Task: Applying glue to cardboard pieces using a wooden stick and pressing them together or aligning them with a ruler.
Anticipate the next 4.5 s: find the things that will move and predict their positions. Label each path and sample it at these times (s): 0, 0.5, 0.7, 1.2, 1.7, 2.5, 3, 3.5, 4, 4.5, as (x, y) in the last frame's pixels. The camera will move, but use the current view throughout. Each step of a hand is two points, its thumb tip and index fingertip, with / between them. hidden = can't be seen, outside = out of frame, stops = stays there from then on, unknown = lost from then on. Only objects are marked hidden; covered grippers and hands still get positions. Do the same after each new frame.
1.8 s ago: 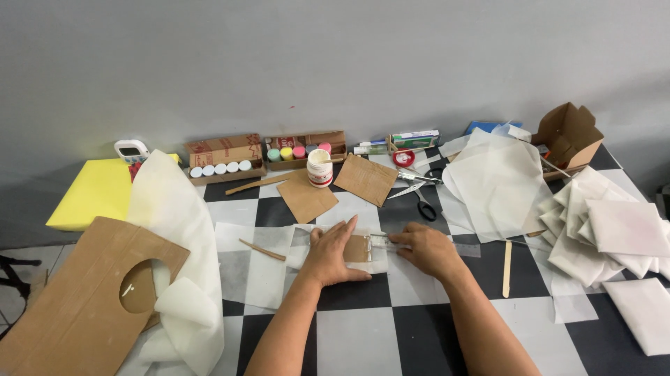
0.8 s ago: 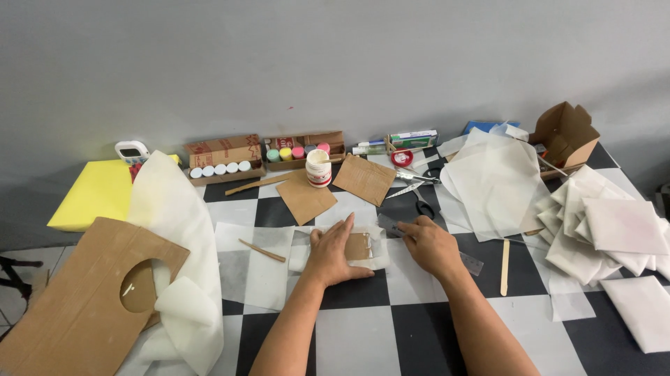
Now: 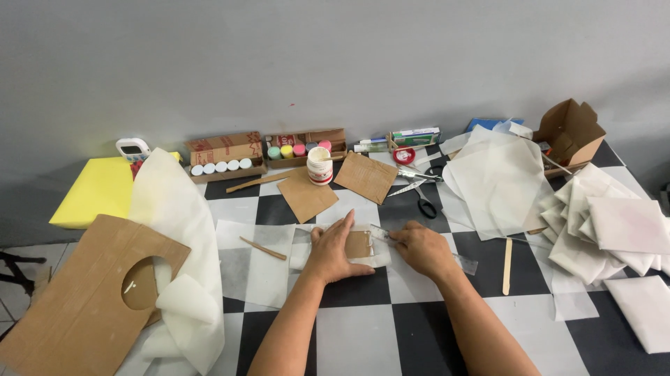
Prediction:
clear plastic ruler: (424, 250) (431, 255) (435, 243) (428, 245) (422, 251) (442, 246) (435, 245) (421, 244) (454, 253) (435, 245)
right hand: (400, 244)/(392, 237) (406, 250)/(398, 242) (417, 236)/(408, 223) (407, 237)/(399, 224) (395, 247)/(390, 239) (422, 237)/(414, 225) (408, 240)/(401, 235) (396, 236)/(389, 227) (425, 251)/(417, 244) (415, 262)/(405, 249)

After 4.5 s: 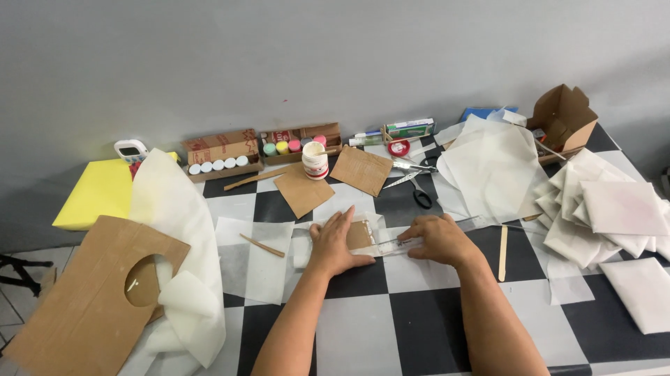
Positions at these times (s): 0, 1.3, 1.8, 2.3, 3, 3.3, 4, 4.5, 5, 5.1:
clear plastic ruler: (431, 235) (429, 236) (413, 225) (424, 228) (449, 224) (451, 243) (443, 269) (427, 243) (429, 234) (428, 236)
left hand: (375, 262)/(352, 206) (367, 269)/(363, 209) (364, 272)/(364, 207) (364, 272)/(363, 206) (376, 264)/(361, 211) (393, 255)/(361, 219) (388, 254)/(361, 218) stops
right hand: (412, 252)/(402, 240) (407, 255)/(402, 245) (388, 251)/(381, 243) (405, 250)/(400, 243) (418, 234)/(415, 224) (427, 232)/(418, 218) (424, 254)/(419, 242) (403, 231)/(396, 219) (409, 221)/(400, 212) (403, 223)/(396, 215)

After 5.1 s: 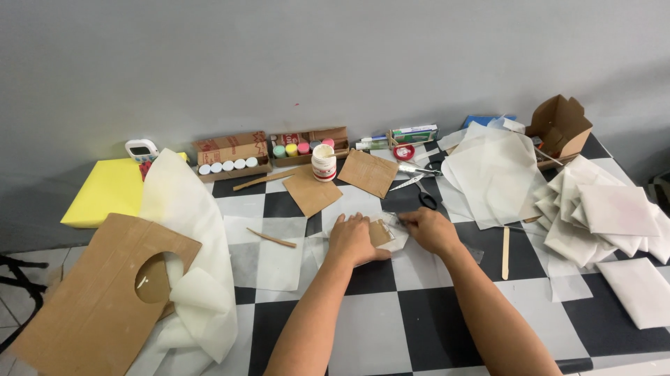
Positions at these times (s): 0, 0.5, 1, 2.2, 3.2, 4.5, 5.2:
clear plastic ruler: (432, 237) (431, 240) (433, 225) (430, 225) (433, 217) (441, 212) (425, 238)
right hand: (409, 224)/(401, 218) (405, 235)/(397, 216) (413, 232)/(401, 221) (404, 224)/(399, 217) (408, 215)/(401, 206) (414, 212)/(408, 204) (406, 228)/(400, 213)

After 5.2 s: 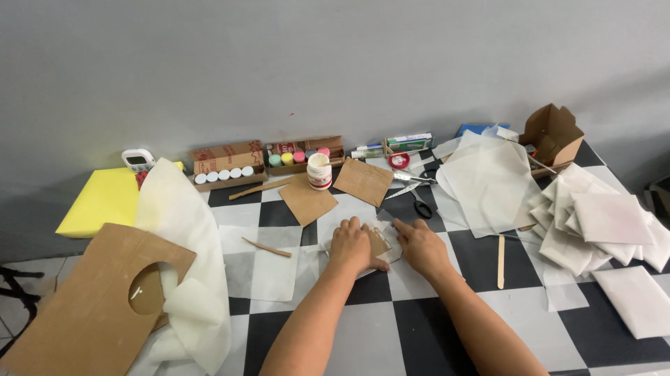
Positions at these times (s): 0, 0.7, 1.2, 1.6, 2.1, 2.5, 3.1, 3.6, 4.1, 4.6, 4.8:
clear plastic ruler: (421, 248) (412, 258) (405, 262) (409, 263) (436, 267) (432, 280) (426, 256) (438, 249) stops
cardboard square wrapped in white paper: (358, 248) (358, 249) (359, 249) (358, 249) (358, 248) (358, 247) (356, 250) (344, 258) stops
wooden glue stick: (333, 164) (333, 164) (333, 164) (333, 164) (333, 164) (333, 164) (333, 164) (333, 164) (328, 161) (364, 174) (405, 209)
left hand: (393, 272)/(364, 227) (391, 270)/(364, 228) (388, 270)/(364, 229) (390, 270)/(364, 229) (387, 271)/(363, 228) (390, 271)/(363, 228) (385, 273)/(364, 229) (371, 284)/(353, 239) stops
right hand: (401, 237)/(396, 222) (405, 246)/(397, 232) (396, 245)/(390, 233) (404, 244)/(398, 234) (433, 251)/(421, 232) (419, 264)/(408, 245) (423, 246)/(414, 230) (343, 181)/(353, 155) (331, 158)/(328, 163) (372, 164)/(379, 163) (410, 204)/(417, 193)

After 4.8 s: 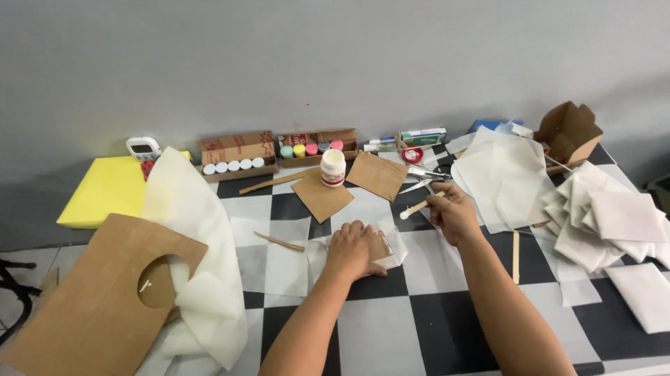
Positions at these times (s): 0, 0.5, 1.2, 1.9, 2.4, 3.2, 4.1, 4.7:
wooden glue stick: (422, 205) (419, 226) (419, 224) (402, 231) (404, 235) (406, 247) (407, 245) (400, 229)
right hand: (428, 199)/(434, 188) (427, 221)/(431, 208) (428, 221)/(429, 206) (408, 227)/(411, 218) (417, 236)/(408, 233) (417, 243)/(407, 241) (418, 241)/(410, 241) (404, 232)/(401, 229)

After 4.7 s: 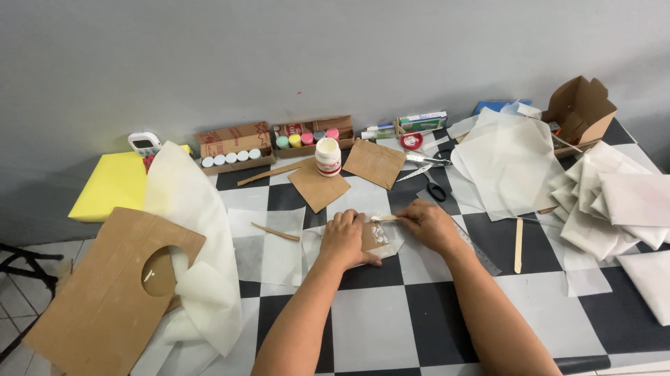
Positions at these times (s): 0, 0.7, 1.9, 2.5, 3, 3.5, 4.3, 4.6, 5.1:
wooden glue stick: (395, 217) (393, 215) (400, 242) (397, 235) (404, 231) (400, 236) (393, 223) stops
right hand: (400, 220)/(397, 217) (397, 216)/(394, 215) (404, 241)/(401, 239) (402, 234)/(400, 233) (409, 229)/(406, 228) (404, 236)/(402, 233) (397, 224)/(395, 223) stops

